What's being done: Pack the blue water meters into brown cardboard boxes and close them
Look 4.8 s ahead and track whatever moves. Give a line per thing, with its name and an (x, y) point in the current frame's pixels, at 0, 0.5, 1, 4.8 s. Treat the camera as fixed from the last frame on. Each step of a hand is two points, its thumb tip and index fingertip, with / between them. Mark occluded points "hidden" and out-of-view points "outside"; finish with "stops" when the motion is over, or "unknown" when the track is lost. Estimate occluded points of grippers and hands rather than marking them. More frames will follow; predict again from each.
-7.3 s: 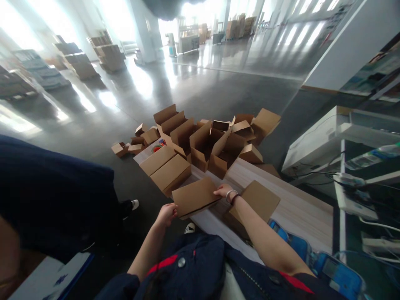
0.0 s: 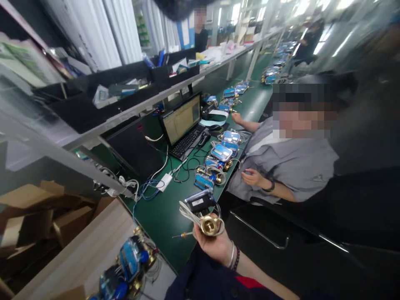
blue water meter with brass fittings: (203, 212) (202, 206) (218, 207) outside
right hand: (204, 216)/(205, 219) (205, 208)/(206, 213) (218, 210)/(214, 211) outside

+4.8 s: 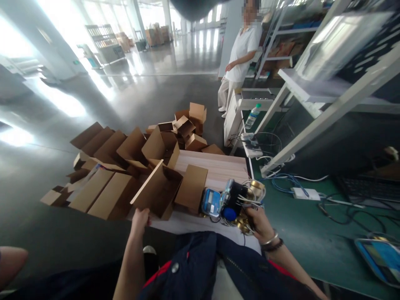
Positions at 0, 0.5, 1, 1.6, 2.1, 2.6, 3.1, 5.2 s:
brown cardboard box: (157, 192) (171, 177) (179, 177) (188, 177) (188, 179) (202, 177) (196, 183) (129, 202)
blue water meter with brass fittings: (239, 203) (245, 196) (185, 182) (187, 183) (182, 188) (195, 189) hidden hidden
left hand: (146, 207)/(144, 207) (146, 189)/(145, 177) unknown
right hand: (241, 210)/(244, 209) (258, 196)/(250, 198) (197, 184)/(199, 180) (199, 180)/(195, 177) (183, 190)/(178, 189) (207, 179)/(209, 162) (212, 171)/(213, 170) (166, 177)/(166, 171)

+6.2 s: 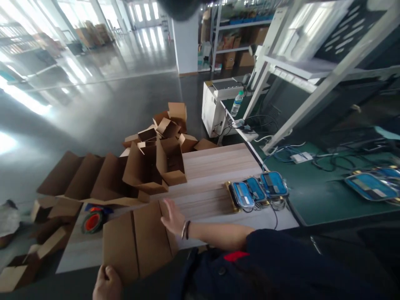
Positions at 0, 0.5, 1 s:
brown cardboard box: (121, 247) (126, 231) (126, 231)
brown cardboard box: (154, 236) (148, 229) (148, 229)
open brown cardboard box: (171, 162) (180, 194) (189, 202)
left hand: (109, 265)/(105, 267) (169, 223)/(148, 217) (181, 207)/(167, 204)
right hand: (163, 214)/(164, 196) (186, 221)/(183, 217) (272, 181)/(276, 177)

